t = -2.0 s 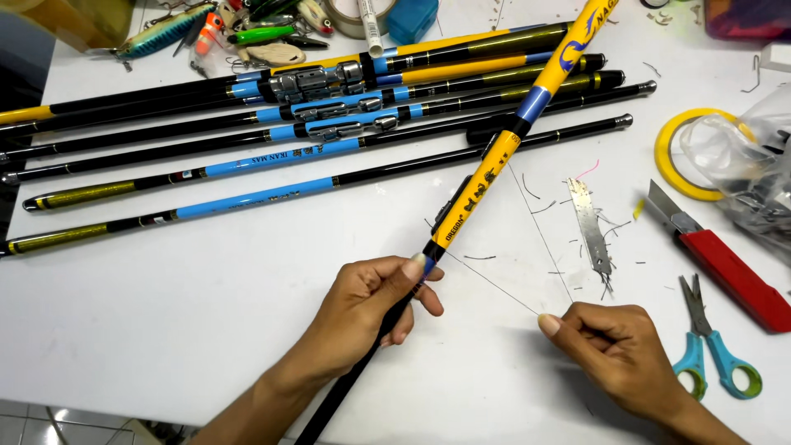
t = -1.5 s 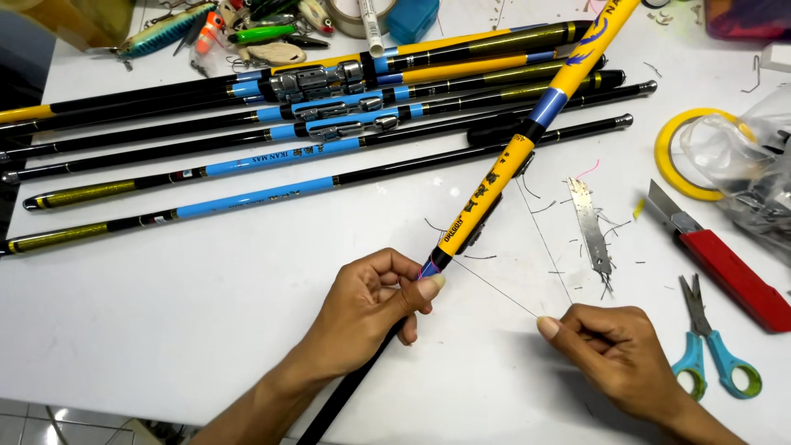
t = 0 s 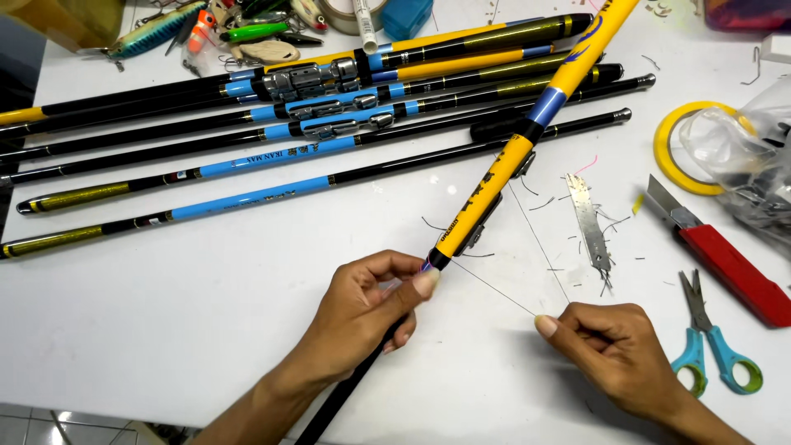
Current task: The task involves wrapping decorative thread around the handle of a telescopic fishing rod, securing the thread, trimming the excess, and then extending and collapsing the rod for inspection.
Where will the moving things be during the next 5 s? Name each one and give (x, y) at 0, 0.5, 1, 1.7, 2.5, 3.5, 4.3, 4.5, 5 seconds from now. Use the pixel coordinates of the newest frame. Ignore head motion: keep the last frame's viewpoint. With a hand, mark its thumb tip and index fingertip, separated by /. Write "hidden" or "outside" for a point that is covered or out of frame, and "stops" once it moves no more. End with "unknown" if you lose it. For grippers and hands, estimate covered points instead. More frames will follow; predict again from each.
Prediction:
yellow telescopic fishing rod: (487, 193) (484, 192) (474, 190) (488, 190) (502, 205) (495, 196) (506, 207) (490, 196) (505, 205)
pink thread loop: (428, 266) (428, 273) (418, 269) (430, 273) (437, 286) (438, 277) (439, 287) (428, 279) (445, 283)
left hand: (433, 280)/(436, 279) (420, 267)/(444, 287) (440, 291)/(405, 275) (420, 272)/(435, 293) (452, 305)/(430, 301) (429, 278)/(443, 300) (454, 307)/(439, 295) (445, 300)/(422, 299) (435, 286)/(459, 301)

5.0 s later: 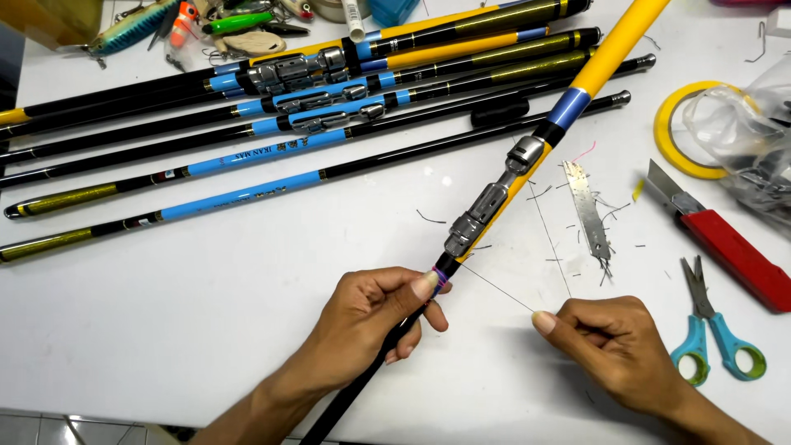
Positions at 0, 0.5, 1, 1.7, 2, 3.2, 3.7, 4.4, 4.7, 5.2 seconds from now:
yellow telescopic fishing rod: (498, 195) (488, 192) (489, 190) (480, 183) (497, 196) (514, 212) (514, 213) (491, 207) (495, 208) (519, 219)
black wrapping thread: (503, 292) (498, 294) (501, 291) (498, 290) (504, 291) (509, 298) (504, 298) (475, 330) (483, 295) (510, 258)
pink thread loop: (439, 277) (427, 277) (426, 274) (420, 273) (435, 278) (447, 292) (449, 295) (440, 286) (440, 290) (451, 304)
left hand: (428, 280)/(454, 295) (446, 301)/(409, 286) (436, 291)/(420, 292) (447, 307)/(410, 289) (434, 286)/(447, 312) (462, 321)/(431, 306) (450, 305)/(458, 259) (433, 294)/(446, 252) (435, 299)/(446, 256) (453, 315)/(464, 268)
right hand: (539, 321)/(586, 356) (537, 328)/(583, 362) (540, 324)/(591, 359) (539, 322)/(589, 358) (542, 322)/(593, 357) (538, 326)/(587, 365) (532, 324)/(588, 357) (506, 382)/(486, 391) (515, 276)/(489, 282) (488, 276)/(464, 286)

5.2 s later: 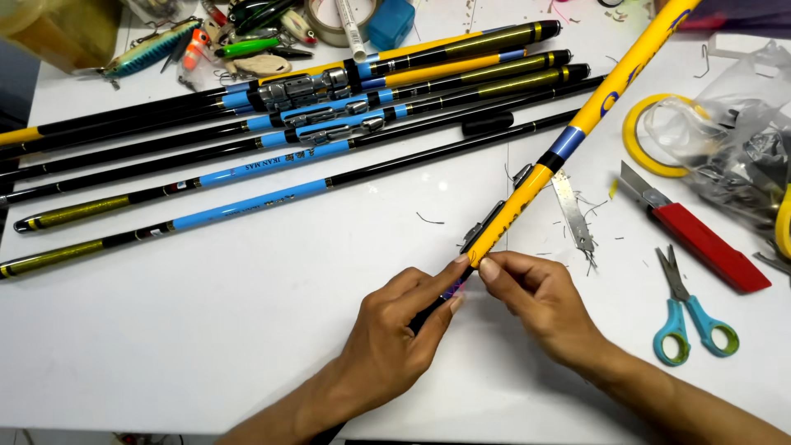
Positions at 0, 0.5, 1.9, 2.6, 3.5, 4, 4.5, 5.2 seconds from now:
yellow telescopic fishing rod: (509, 213) (521, 216) (535, 202) (500, 173) (437, 160) (421, 157) (432, 165) (431, 167)
black wrapping thread: (504, 245) (500, 250) (500, 191) (494, 213) (449, 181) stops
pink thread loop: (454, 290) (466, 292) hidden (497, 285) (451, 256) (440, 255) (436, 255) (433, 259)
blue-handled scissors: (682, 300) (682, 300) (682, 300) (682, 300) (690, 309) (633, 311) (479, 254) (605, 288)
left hand: (455, 302)/(464, 257) (471, 319)/(465, 265) (510, 323)/(489, 248) (456, 267)/(464, 217) (402, 260)/(405, 215) (386, 258)/(390, 209) (392, 263)/(399, 217) (394, 263)/(399, 218)
right hand: (485, 265)/(463, 278) (489, 261)/(489, 296) (512, 249)/(506, 277) (535, 241)/(499, 240) (673, 343)/(707, 310) (651, 352)/(651, 301) (501, 283)/(510, 250) (637, 329)/(638, 269)

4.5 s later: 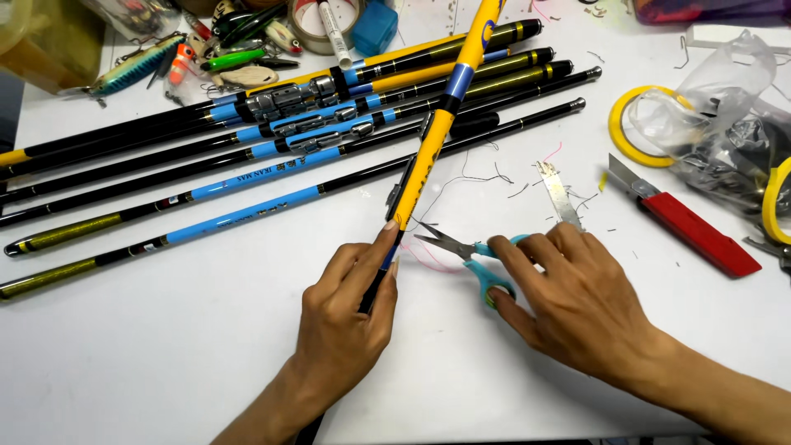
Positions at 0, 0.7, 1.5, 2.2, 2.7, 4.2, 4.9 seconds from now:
yellow telescopic fishing rod: (420, 169) (420, 172) (457, 197) (454, 195) (450, 195) (452, 196) (441, 188)
blue-handled scissors: (472, 255) (599, 282) (589, 279) stops
left hand: (387, 269)/(391, 223) (389, 269)/(391, 224) (405, 289)/(425, 247) (408, 290)/(420, 245) (406, 287)/(418, 243) (408, 289)/(419, 244) (402, 284)/(411, 238)
right hand: (495, 283)/(503, 249) (631, 320)/(629, 261) (434, 249)/(445, 248) (454, 253)/(456, 234) (445, 265)/(472, 255) (448, 260)/(451, 242) (469, 254)/(471, 252)

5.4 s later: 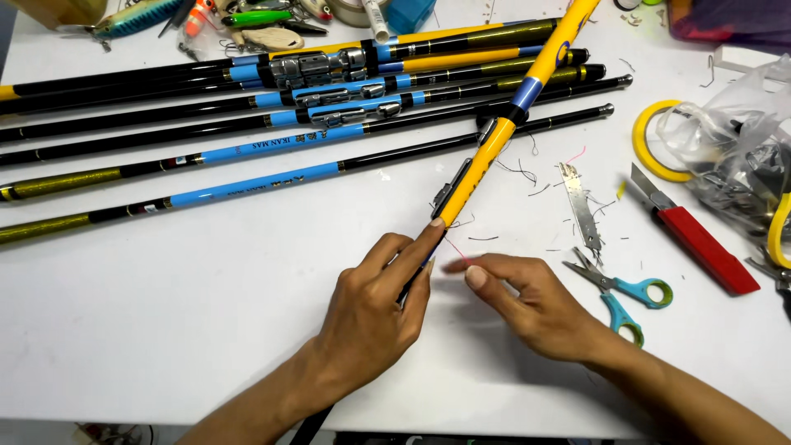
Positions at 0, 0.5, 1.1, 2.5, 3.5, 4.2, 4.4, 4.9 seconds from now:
yellow telescopic fishing rod: (473, 173) (487, 194) (497, 205) (456, 162) (458, 164) (493, 188) stops
pink thread loop: (456, 250) (494, 248) hidden (508, 203) (461, 333) stops
left hand: (419, 268)/(437, 221) (429, 278)/(452, 236) (435, 289)/(463, 247) (419, 255)/(423, 206) (424, 255)/(428, 209) (450, 277)/(455, 230) (446, 284)/(459, 236) (451, 286)/(456, 237)
right hand: (471, 272)/(444, 274) (509, 257)/(469, 273) (487, 272)/(474, 306) (531, 215)/(530, 218) (560, 267)/(558, 249) (519, 278)/(512, 255) (459, 267)/(451, 271) (469, 266)/(466, 264)

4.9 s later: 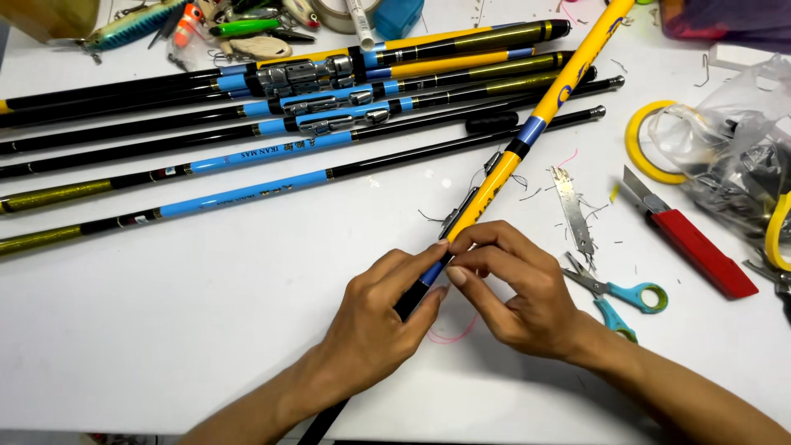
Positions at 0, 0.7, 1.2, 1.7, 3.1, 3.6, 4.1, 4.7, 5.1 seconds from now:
yellow telescopic fishing rod: (483, 197) (491, 194) (493, 197) (480, 194) (500, 204) (508, 215) (514, 220) (523, 218) (526, 220)
red utility knife: (688, 235) (688, 235) (688, 235) (688, 235) (615, 275) (504, 295) (501, 295) (506, 296) (507, 299)
left hand: (440, 291)/(445, 242) (439, 290)/(446, 246) (441, 290)/(447, 248) (440, 284)/(436, 272) (452, 284)/(473, 303) (466, 303)/(465, 327) (470, 303)/(463, 340) (472, 309)/(474, 338) (477, 310)/(482, 331)
right hand: (457, 271)/(454, 269) (470, 260)/(464, 268) (466, 262)/(469, 276) (584, 233)/(578, 246) (580, 292)/(623, 248) (494, 302)/(493, 274) (490, 302)/(495, 282) (497, 307)/(498, 280) (497, 315)/(496, 301)

